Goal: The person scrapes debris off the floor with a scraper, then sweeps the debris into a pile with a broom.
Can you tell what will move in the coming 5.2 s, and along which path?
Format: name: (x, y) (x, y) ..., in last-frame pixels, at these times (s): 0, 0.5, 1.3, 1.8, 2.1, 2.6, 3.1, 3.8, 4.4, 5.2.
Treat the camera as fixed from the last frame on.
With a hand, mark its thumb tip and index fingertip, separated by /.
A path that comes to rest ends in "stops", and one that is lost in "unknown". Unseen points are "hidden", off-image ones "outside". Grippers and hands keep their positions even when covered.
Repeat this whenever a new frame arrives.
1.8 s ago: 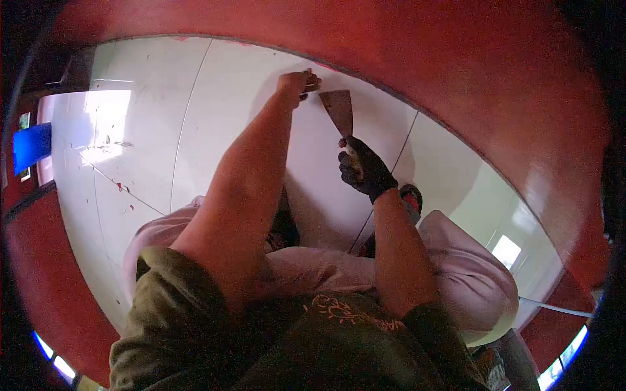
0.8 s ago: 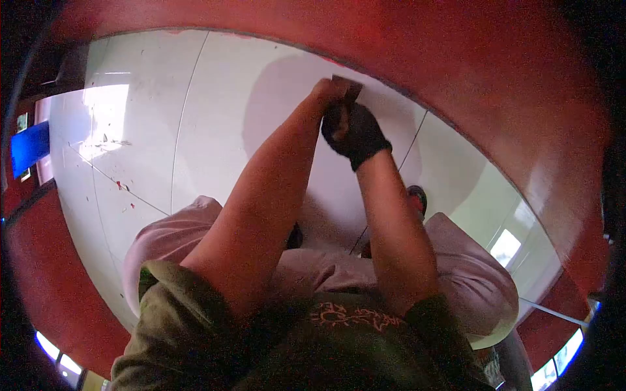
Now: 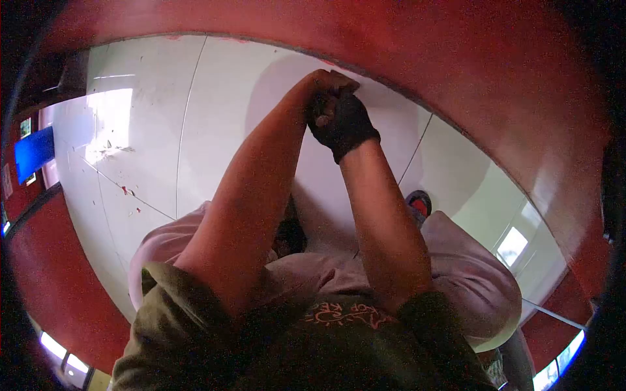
metal scraper with wooden handle: (341, 89) (348, 83) (354, 88) (353, 95) (341, 83) (336, 80) (329, 85) (323, 80) (317, 70) (341, 83)
left hand: (355, 81)/(352, 85) (357, 76)/(356, 79) (361, 79)/(360, 77) (363, 92)/(364, 90) (344, 71)/(346, 74) (340, 76)/(342, 77) (340, 83)/(341, 85) (328, 76)/(331, 77) (319, 78)/(321, 80) (348, 75)/(346, 79)
right hand: (313, 99)/(317, 89) (317, 98)/(322, 86) (327, 107)/(330, 104) (322, 107)/(318, 102) (305, 103)/(310, 95) (294, 96)/(295, 85) (303, 103)/(311, 96) (292, 100)/(297, 88) (280, 92)/(284, 85) (307, 106)/(309, 99)

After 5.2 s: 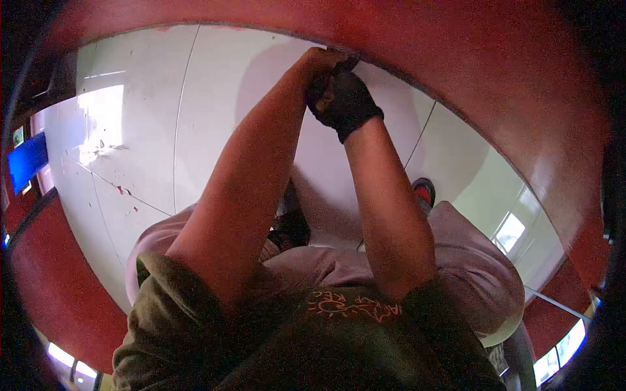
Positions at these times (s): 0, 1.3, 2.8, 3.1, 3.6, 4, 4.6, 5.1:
metal scraper with wooden handle: (342, 66) (363, 89) (356, 85) (354, 85) (332, 101) (311, 122) (357, 133) (467, 201)
left hand: (349, 59)/(346, 63) (379, 78)/(354, 80) (367, 82)/(351, 82) (361, 85)/(350, 82) (324, 61)/(318, 72) (210, 46)/(203, 50) (337, 136)/(348, 126) (371, 161)/(391, 145)
right hand: (309, 91)/(311, 84) (317, 104)/(325, 96) (332, 96)/(327, 100) (329, 99)/(323, 97) (333, 116)/(326, 122) (311, 131)/(310, 136) (374, 147)/(372, 149) (467, 215)/(472, 224)

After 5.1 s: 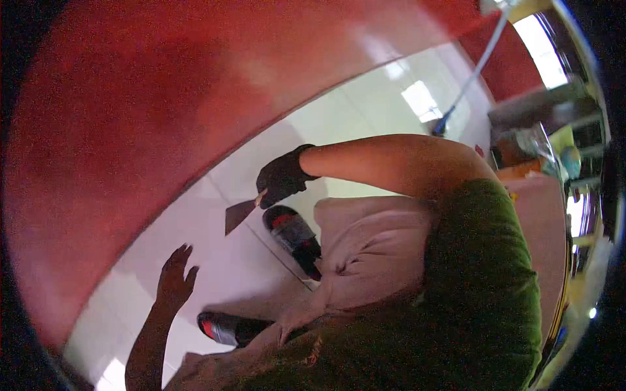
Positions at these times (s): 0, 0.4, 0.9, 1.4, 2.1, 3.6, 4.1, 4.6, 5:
metal scraper with wooden handle: (252, 204) (284, 171) (284, 205) (298, 177) (285, 199) (344, 136) (342, 137) (315, 171) (288, 183)
blue broom with long handle: (484, 59) (484, 59) (484, 59) (484, 59) (484, 59) (447, 86) (448, 101) (471, 125) (496, 132)
left hand: (195, 269)/(190, 250) (205, 251)/(203, 233) (275, 215)/(277, 196) (305, 191)/(297, 181) (289, 204)/(286, 199) (355, 148)/(352, 135) (352, 150)/(350, 136) (326, 181)/(323, 172) (293, 188)/(286, 181)
right hand: (265, 208)/(286, 199) (294, 178)/(314, 182) (303, 206)/(309, 213) (312, 170)/(308, 182) (384, 143)/(388, 141) (435, 119)/(439, 123) (430, 155)/(432, 149) (406, 196)/(408, 192) (392, 196)/(394, 190)

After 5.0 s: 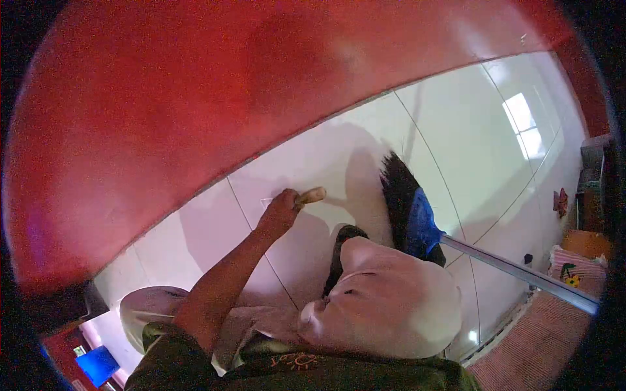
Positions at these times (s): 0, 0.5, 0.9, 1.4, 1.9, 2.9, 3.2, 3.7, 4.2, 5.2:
metal scraper with wooden handle: (297, 199) (474, 257) (453, 203) hidden hidden hidden hidden hidden hidden hidden
blue broom with long handle: (528, 277) (548, 304) (576, 177) (565, 233) hidden hidden hidden hidden hidden hidden
left hand: (300, 206)/(296, 197) (457, 286)/(476, 246) (508, 221)/(518, 174) unknown
right hand: (423, 243)/(429, 236) (386, 183)/(393, 175) (376, 167)/(382, 160) (408, 205)/(415, 197) (452, 317)/(468, 298) (117, 342)/(115, 342) unknown

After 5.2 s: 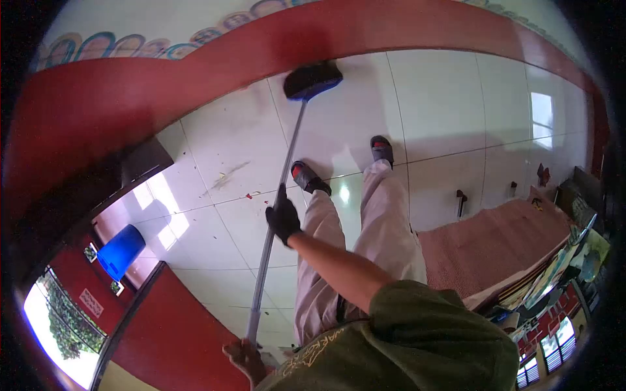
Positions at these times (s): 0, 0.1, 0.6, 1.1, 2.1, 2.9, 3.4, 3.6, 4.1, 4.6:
metal scraper with wooden handle: (245, 356) (247, 363) (236, 309) (231, 366) (236, 373) (200, 372) (265, 268) (324, 257) (170, 364) (274, 323)
blue broom with long handle: (282, 186) (285, 198) (299, 182) (270, 205) (249, 217) (207, 241) (360, 211) (389, 227) (283, 230) (370, 252)
left hand: (243, 340)/(246, 343) (236, 344)/(242, 348) (243, 295)/(242, 295) (226, 350)/(230, 351) (231, 358)/(231, 360) (176, 368)/(185, 360) (277, 264)/(275, 259) (331, 257)/(328, 250) (151, 344)/(144, 338) (293, 311)/(284, 302)
right hand: (273, 207)/(290, 183) (275, 217)/(294, 195) (303, 165)/(319, 152) (259, 226)/(276, 208) (239, 247)/(253, 225) (198, 262)/(210, 250) (379, 189)/(391, 183) (400, 205)/(399, 207) (275, 222)/(293, 213) (384, 219)/(387, 215)

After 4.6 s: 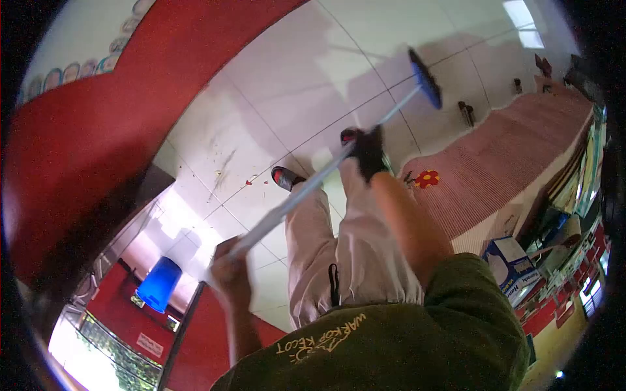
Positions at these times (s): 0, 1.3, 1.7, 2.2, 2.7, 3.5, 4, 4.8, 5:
metal scraper with wooden handle: (225, 269) (225, 328) (237, 357) (248, 358) (225, 331) (242, 339) (258, 373) (223, 274) (190, 298)
blue broom with long handle: (335, 162) (196, 228) (196, 249) (214, 257) (194, 233) (222, 245) (245, 265) (289, 219) (248, 229)
left hand: (243, 250)/(236, 243) (217, 321)/(219, 322) (232, 347)/(236, 347) (240, 349)/(247, 349) (212, 327)/(223, 322) (228, 335)/(237, 330) (250, 363)/(254, 361) (228, 275)/(225, 267) (197, 296)/(196, 291)
right hand: (350, 129)/(357, 127) (205, 238)/(204, 216) (203, 271)/(198, 252) (222, 276)/(220, 257) (202, 245)/(200, 225) (226, 247)/(228, 227) (246, 283)/(251, 262) (304, 195)/(310, 190) (249, 208)/(259, 201)

